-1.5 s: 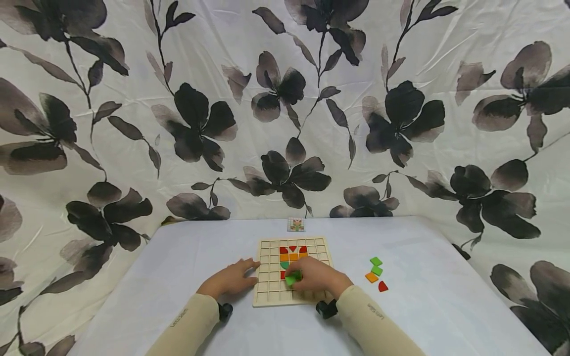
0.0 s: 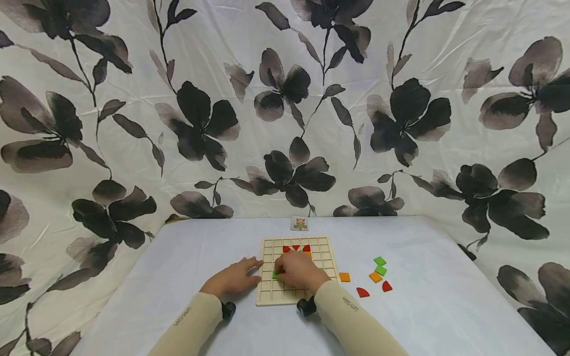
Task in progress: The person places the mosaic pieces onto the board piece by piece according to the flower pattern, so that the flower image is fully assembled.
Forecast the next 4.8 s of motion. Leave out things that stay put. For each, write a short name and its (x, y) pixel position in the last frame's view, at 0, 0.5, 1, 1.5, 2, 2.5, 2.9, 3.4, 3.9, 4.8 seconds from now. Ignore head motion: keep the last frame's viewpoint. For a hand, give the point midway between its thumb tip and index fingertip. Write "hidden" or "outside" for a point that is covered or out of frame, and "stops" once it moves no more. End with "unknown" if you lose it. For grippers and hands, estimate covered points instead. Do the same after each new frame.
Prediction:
green square tile: (380, 270) (380, 270) (380, 270) (381, 270) (381, 269) (382, 269) (383, 269) (367, 265) (337, 268) (302, 280)
right hand: (269, 274) (273, 273) (306, 267) (334, 267) (361, 267) (373, 270) (373, 272) (356, 267) (325, 268) (291, 281)

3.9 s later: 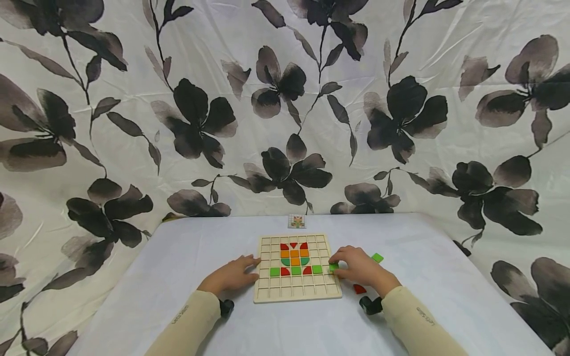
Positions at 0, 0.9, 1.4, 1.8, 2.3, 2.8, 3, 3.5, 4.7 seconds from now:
green square tile: (334, 267) (299, 279) stops
orange square tile: (342, 274) (342, 274) (342, 274) (342, 274) (342, 274) (342, 274) (342, 274) (341, 274) (325, 271)
right hand: (322, 267) (288, 280) (287, 282) (286, 280) (298, 274) (322, 265) (327, 269) (331, 274) (314, 271)

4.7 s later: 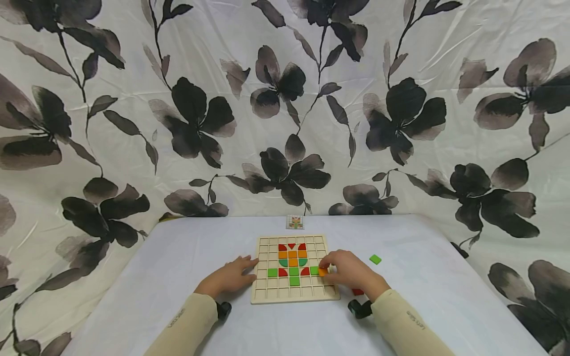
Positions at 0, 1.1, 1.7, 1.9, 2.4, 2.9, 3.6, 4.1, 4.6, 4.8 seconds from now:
orange square tile: (323, 272) (304, 280) stops
orange square tile: (369, 275) (369, 275) (369, 275) (369, 275) (369, 275) (369, 275) (369, 274) (359, 272) (340, 270) (328, 270)
right hand: (312, 272) (296, 281) (298, 281) (305, 279) (331, 274) (352, 275) (359, 276) (348, 273) (327, 270) (317, 270)

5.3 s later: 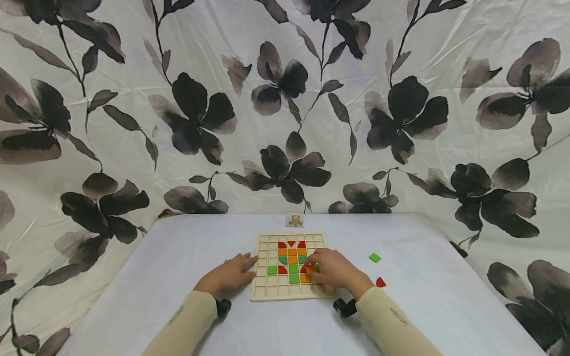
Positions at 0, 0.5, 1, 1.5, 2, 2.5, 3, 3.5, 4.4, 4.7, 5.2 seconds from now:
orange square tile: (311, 269) (300, 271) (288, 280) (282, 280) stops
red quarter-circle tile: (357, 289) (357, 289) (357, 289) (357, 289) (357, 289) (357, 289) (357, 289) (355, 288) (351, 285) (340, 283) (325, 277)
right hand: (299, 270) (287, 272) (277, 281) (274, 281) (274, 281) (293, 276) (324, 273) (345, 286) (340, 282) (331, 278) (316, 272)

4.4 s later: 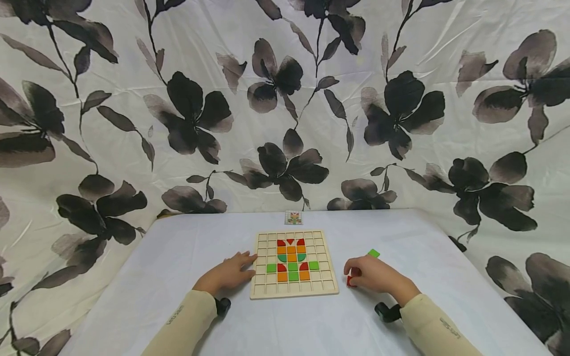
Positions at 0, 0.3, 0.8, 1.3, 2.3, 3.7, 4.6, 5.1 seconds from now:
red quarter-circle tile: (350, 282) (339, 280) (324, 274) (317, 274) stops
red quarter-circle tile: (379, 279) (379, 279) (379, 279) (379, 279) (379, 279) (379, 279) (375, 275) (355, 267)
right hand: (339, 279) (329, 275) (315, 269) (307, 266) (304, 269) (364, 269) (362, 278) (344, 269)

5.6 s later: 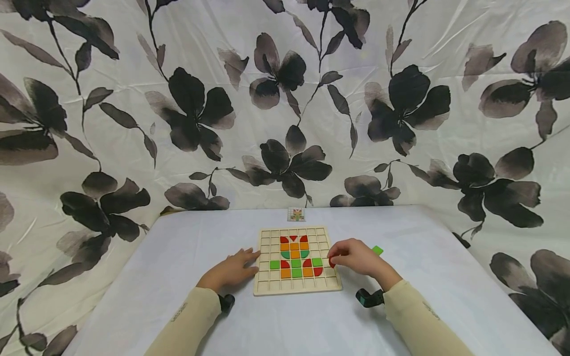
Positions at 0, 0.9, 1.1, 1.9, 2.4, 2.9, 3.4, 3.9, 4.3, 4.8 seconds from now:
red quarter-circle tile: (332, 262) (300, 264) (293, 266) (277, 270) stops
right hand: (321, 257) (288, 262) (282, 263) (264, 265) (260, 270) (261, 272) (263, 275) (263, 273) (287, 260) (331, 248)

